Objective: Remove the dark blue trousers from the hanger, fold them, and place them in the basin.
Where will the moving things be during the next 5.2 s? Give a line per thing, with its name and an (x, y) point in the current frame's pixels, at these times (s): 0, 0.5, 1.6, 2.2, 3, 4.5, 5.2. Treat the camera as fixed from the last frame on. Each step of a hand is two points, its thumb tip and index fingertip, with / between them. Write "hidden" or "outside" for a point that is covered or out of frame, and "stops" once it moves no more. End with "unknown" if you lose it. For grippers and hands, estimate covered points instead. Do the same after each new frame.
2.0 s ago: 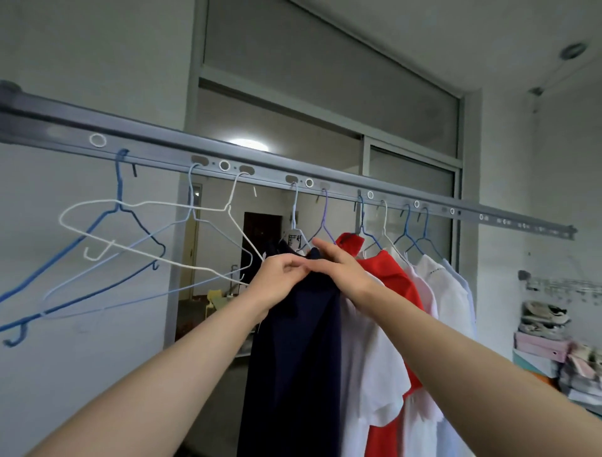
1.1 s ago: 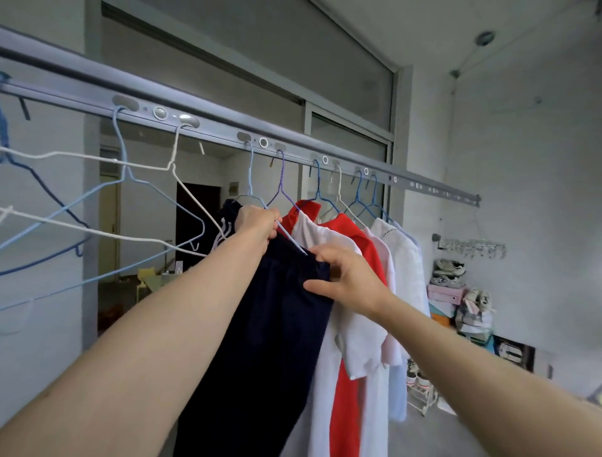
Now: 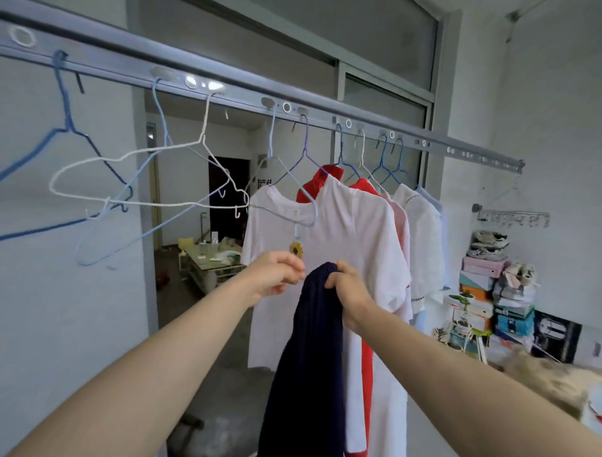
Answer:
dark blue trousers with white stripes: (306, 367) (413, 434) outside outside outside outside outside
left hand: (295, 280)/(304, 271) (374, 387)/(392, 360) (539, 365)/(541, 364) (554, 349)/(562, 360) (557, 349)/(542, 335) (520, 308)/(508, 298) outside
right hand: (329, 289)/(329, 278) (446, 298)/(447, 294) outside outside (583, 356)/(585, 345) outside outside

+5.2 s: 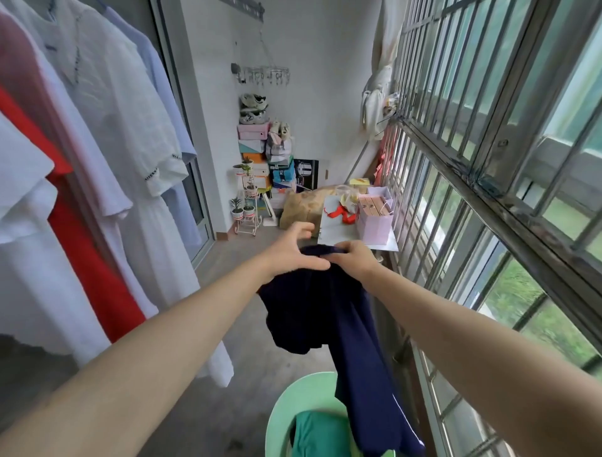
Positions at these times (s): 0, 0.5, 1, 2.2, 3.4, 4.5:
dark blue trousers with white stripes: (337, 320) (315, 345) (299, 303) (331, 403) (307, 373) (326, 413)
left hand: (326, 265)/(312, 229) (321, 255)/(321, 253) (260, 215)/(266, 209) (328, 363)/(325, 344) (287, 305)/(294, 312) (347, 370)/(339, 369)
right hand: (322, 257)/(323, 261) (332, 290)/(334, 285) (355, 320)/(361, 319) (337, 315)/(327, 312) (344, 344)/(344, 333) (349, 415)/(366, 363)

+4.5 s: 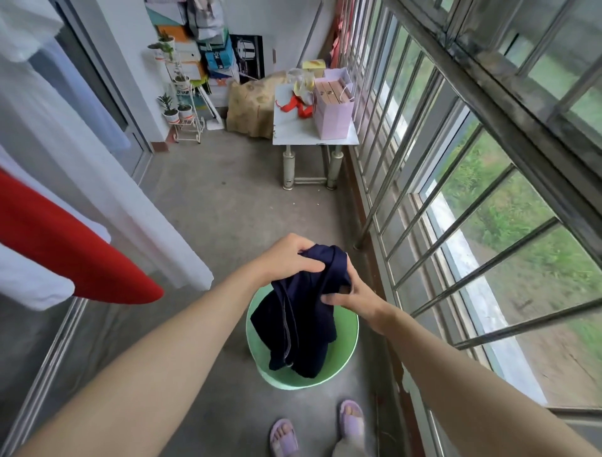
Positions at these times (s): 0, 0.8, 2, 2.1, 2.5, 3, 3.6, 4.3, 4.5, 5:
dark blue trousers with white stripes: (299, 309) (316, 292) (318, 307) (319, 307) (317, 308) (317, 309) (316, 306) (312, 308) (312, 312) (312, 316)
left hand: (317, 268)/(309, 269) (304, 243)/(292, 246) (314, 242)/(302, 256) (310, 237)/(309, 250) (301, 233)/(315, 245) (298, 225)/(305, 238) (297, 229)/(298, 235) (289, 240)/(287, 253) (289, 247)/(280, 257) (261, 253)/(282, 244)
right hand: (322, 307)/(335, 257) (340, 241)/(352, 261) (335, 222)/(322, 225) (339, 238)/(328, 221) (306, 254)/(301, 222) (305, 252)/(296, 229) (310, 265)/(316, 251) (379, 251)/(370, 244) (359, 248)/(351, 239) (337, 254)/(323, 248)

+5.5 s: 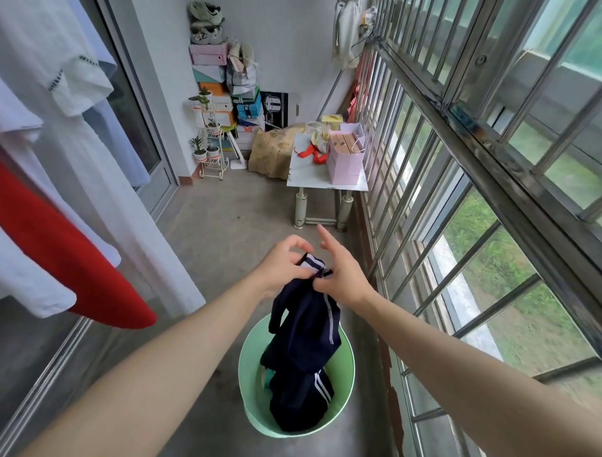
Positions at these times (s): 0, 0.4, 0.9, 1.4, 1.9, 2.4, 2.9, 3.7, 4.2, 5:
dark blue trousers with white stripes: (301, 344) (305, 339) (303, 336) (310, 329) (316, 337) (320, 332) (318, 336) (306, 327) (298, 314) (293, 295)
left hand: (312, 273)/(312, 254) (294, 266)/(296, 257) (311, 329)/(320, 293) (287, 309)/(279, 303) (314, 328)/(318, 301) (318, 309)/(314, 310) (315, 307)/(313, 283) (276, 263)/(272, 259) (269, 218)/(264, 209) (262, 179)/(264, 179)
right hand: (318, 281)/(318, 226) (320, 270)/(322, 268) (322, 254)/(327, 252) (347, 252)/(349, 251) (353, 251)/(357, 250) (353, 250)/(356, 248) (343, 254)/(343, 249) (365, 255)/(360, 252) (348, 245)/(346, 213) (338, 252)/(334, 247)

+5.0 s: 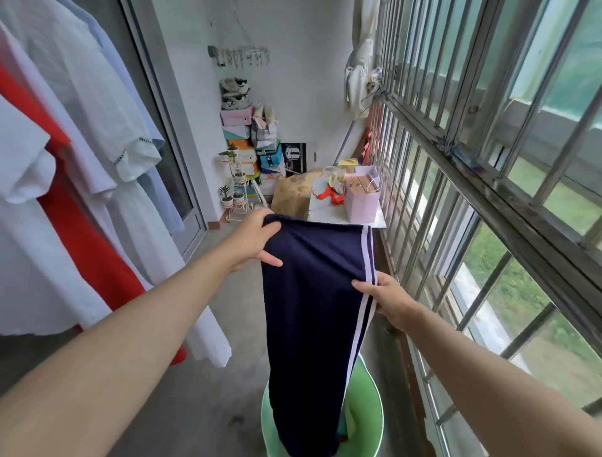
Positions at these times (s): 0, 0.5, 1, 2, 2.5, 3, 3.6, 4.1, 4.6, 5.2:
dark blue trousers with white stripes: (310, 325) (302, 338) (309, 340) (308, 376) (310, 382) (312, 349) (305, 322) (306, 353) (314, 369) (305, 381)
left hand: (280, 221)/(283, 221) (266, 249)/(265, 252) (283, 325)/(292, 315) (292, 322)/(280, 331) (273, 339)/(266, 335) (285, 285)/(286, 293) (285, 245)/(291, 253) (263, 279)/(269, 290) (276, 326)/(270, 318) (271, 340)/(272, 342)
right hand: (351, 284)/(348, 279) (340, 276)/(327, 282) (342, 267)/(333, 276) (333, 331)/(340, 334) (366, 346)/(366, 342) (368, 331)/(371, 320) (329, 334)/(324, 323) (339, 311)/(334, 306) (350, 314)/(361, 319) (348, 347)/(328, 342)

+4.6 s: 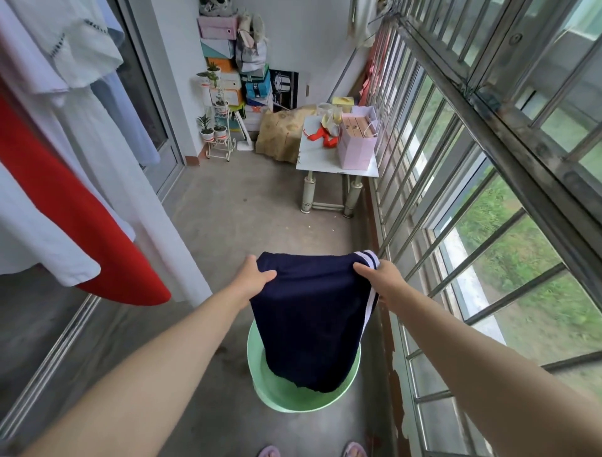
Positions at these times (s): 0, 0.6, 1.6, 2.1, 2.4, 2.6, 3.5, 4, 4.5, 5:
dark blue trousers with white stripes: (310, 316) (303, 328) (315, 301) (306, 304) (314, 304) (322, 318) (314, 342) (318, 323) (312, 284) (329, 321)
left hand: (272, 272)/(265, 264) (267, 287)/(268, 289) (279, 245)/(285, 245) (272, 244)/(275, 256) (271, 240)/(291, 252) (275, 282)/(276, 278) (273, 334)/(272, 317) (272, 295)/(276, 293) (265, 224)/(277, 236) (264, 293)/(261, 272)
right hand: (353, 264)/(361, 269) (349, 297)/(327, 291) (375, 260)/(360, 263) (355, 278)/(346, 278) (355, 255)/(348, 261) (361, 264)/(364, 273) (358, 339)/(346, 300) (376, 305)/(372, 304) (359, 280)/(347, 274) (364, 264)/(371, 253)

